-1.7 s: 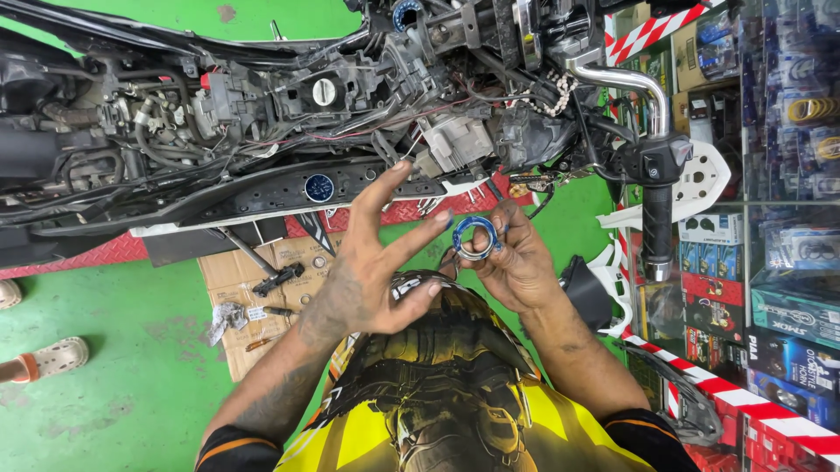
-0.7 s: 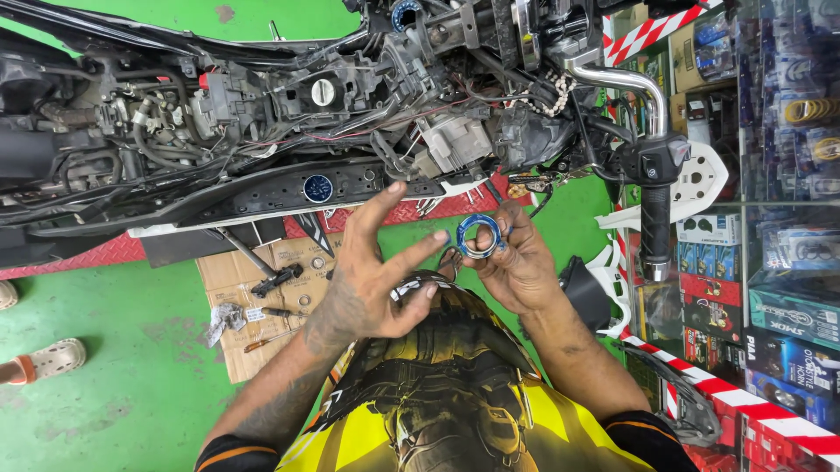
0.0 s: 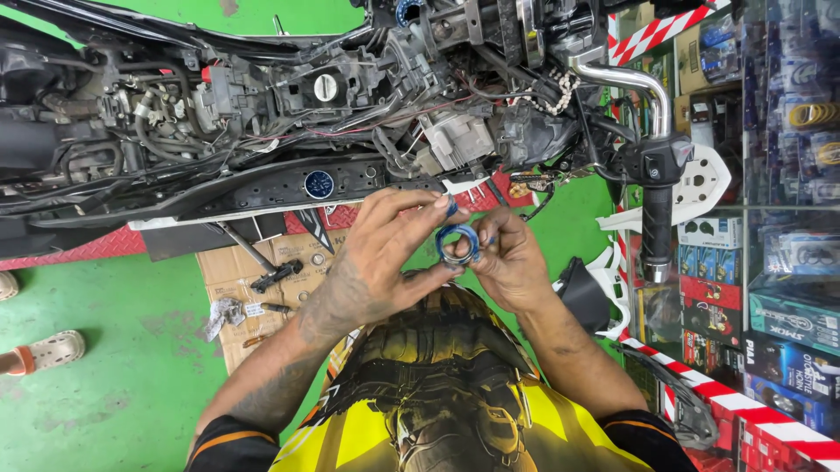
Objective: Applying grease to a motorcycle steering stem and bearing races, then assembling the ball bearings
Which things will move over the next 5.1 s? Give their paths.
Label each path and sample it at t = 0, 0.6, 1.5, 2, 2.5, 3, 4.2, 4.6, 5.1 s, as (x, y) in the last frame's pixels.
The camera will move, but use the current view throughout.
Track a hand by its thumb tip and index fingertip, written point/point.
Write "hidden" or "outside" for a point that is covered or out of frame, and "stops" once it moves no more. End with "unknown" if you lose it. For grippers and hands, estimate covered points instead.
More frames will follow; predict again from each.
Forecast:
blue greased bearing ring: (457, 244) (473, 250) (483, 240) (486, 238) (486, 228) (486, 221) stops
left hand: (462, 270)/(451, 204) (450, 292)/(450, 220) (440, 286)/(452, 237) (446, 292)/(464, 251) (456, 285)/(471, 247) (452, 273)/(459, 230) (445, 251)/(464, 227) (453, 263)/(469, 230) (455, 272)/(467, 220)
right hand: (473, 253)/(491, 234) (492, 259)/(502, 242) (502, 254)/(513, 239) (504, 255)/(516, 240) (497, 243)/(519, 238) (491, 239)/(520, 241) (493, 234)/(518, 237) stops

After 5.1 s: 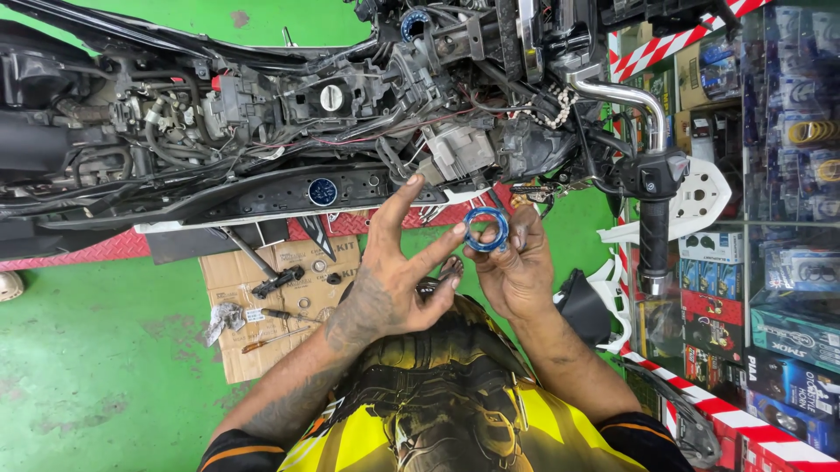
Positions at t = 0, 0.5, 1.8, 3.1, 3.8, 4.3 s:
blue greased bearing ring: (486, 229) (473, 246) (476, 244) (453, 252) (441, 4) (466, 38)
left hand: (455, 279)/(467, 228) (440, 286)/(463, 235) (440, 299)/(465, 270) (429, 278)/(457, 226) (301, 274)/(280, 237) (285, 334)/(266, 317)
right hand: (494, 245)/(517, 243) (485, 259)/(512, 252) (493, 257)/(512, 254) (464, 278)/(496, 275) (398, 19)/(412, 4) (431, 10)/(430, 19)

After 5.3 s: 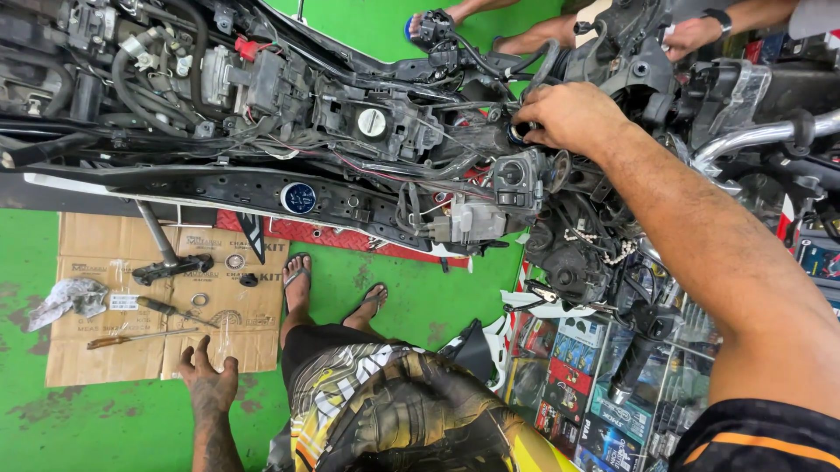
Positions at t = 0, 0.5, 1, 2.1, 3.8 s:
blue greased bearing ring: (521, 130) (522, 128) (528, 109) hidden hidden
left hand: (230, 360)/(207, 337) (232, 364)/(209, 342) (249, 359)/(222, 338) (316, 367)/(336, 340) unknown

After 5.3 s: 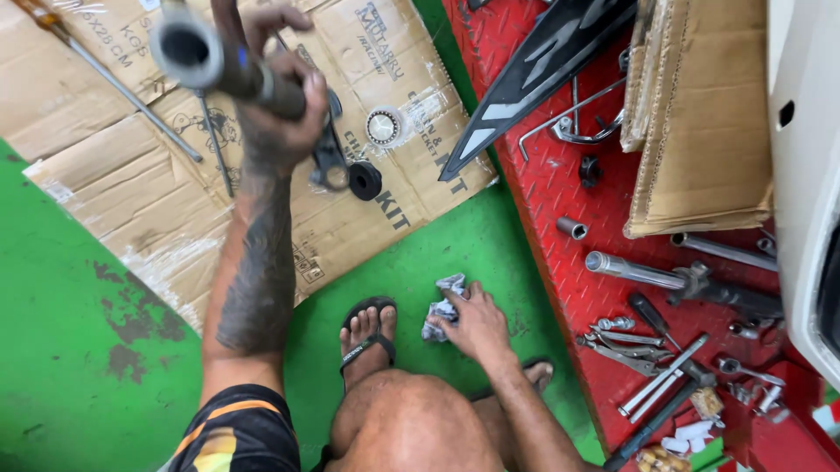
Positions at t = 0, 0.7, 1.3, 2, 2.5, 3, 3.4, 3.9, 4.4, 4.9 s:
small tub of blue grease: hidden hidden outside (269, 224) (265, 211) stops
metal steering stem with black yoke: (269, 92) (335, 202) (362, 205) (402, 211) (410, 210) stops
left hand: (318, 66)/(257, 22) (314, 132)/(336, 119) outside (307, 242)/(229, 206) (285, 240)/(278, 236) (277, 243)/(270, 234) (307, 247)/(301, 201) (318, 254)/(324, 194) (322, 250)/(317, 196) (325, 254)/(328, 203)
right hand: (431, 319)/(444, 288) (341, 350)/(368, 243) (462, 188)/(460, 164) (479, 217)/(456, 178) (486, 216)/(465, 181) (466, 224)/(450, 188) (457, 223)/(441, 185) stops

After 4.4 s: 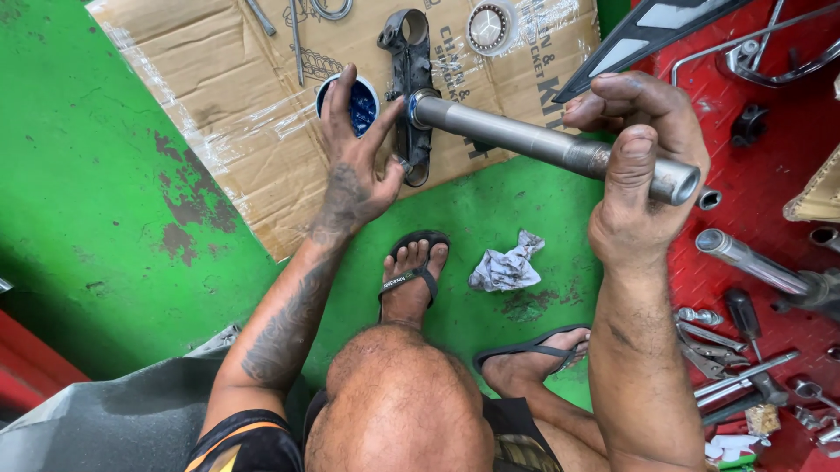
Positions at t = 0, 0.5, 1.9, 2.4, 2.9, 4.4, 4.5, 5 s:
metal steering stem with black yoke: (518, 135) (519, 134) (525, 129) (483, 129) (464, 155) (421, 145) stops
left hand: (396, 165)/(404, 100) (396, 172)/(414, 112) (386, 167)/(413, 105) (380, 165)/(395, 121) (357, 136)/(353, 123) (425, 151)/(444, 104) (425, 153)/(443, 107) (431, 131)/(445, 96)
right hand: (639, 139)/(603, 87) (641, 139)/(604, 87) (627, 133)/(589, 83) (577, 194)/(494, 180) (658, 216)/(570, 164) (552, 161)/(499, 92) (545, 161)/(499, 89) (540, 151)/(495, 86)

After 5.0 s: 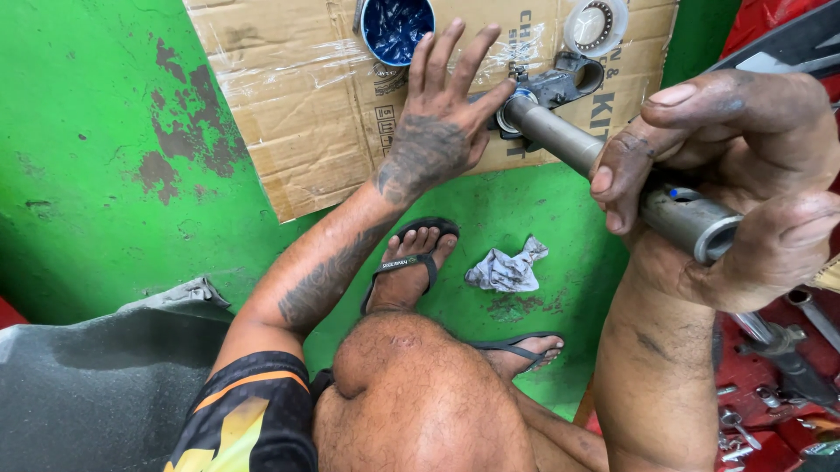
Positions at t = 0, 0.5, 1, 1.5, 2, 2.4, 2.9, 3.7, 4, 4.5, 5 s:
metal steering stem with black yoke: (584, 152) (577, 152) (577, 152) (617, 128) (625, 106) (637, 100) (648, 94) (666, 81) (669, 80) (672, 77) (654, 83)
left hand: (482, 118)/(511, 85) (473, 109)/(507, 94) (498, 112)/(499, 95) (480, 101)/(503, 73) (485, 115)/(520, 53) (487, 89)/(505, 63) (483, 91)/(532, 36) (455, 121)/(507, 78) (465, 114)/(510, 54) (477, 123)/(511, 52) (477, 140)/(508, 73)
right hand: (819, 212)/(676, 107) (759, 212)/(658, 123) (832, 198)/(647, 135) outside/(731, 213) (834, 119)/(723, 119) outside/(740, 97) outside/(756, 90) outside/(791, 62) outside/(781, 67) outside/(783, 64) outside/(751, 63)

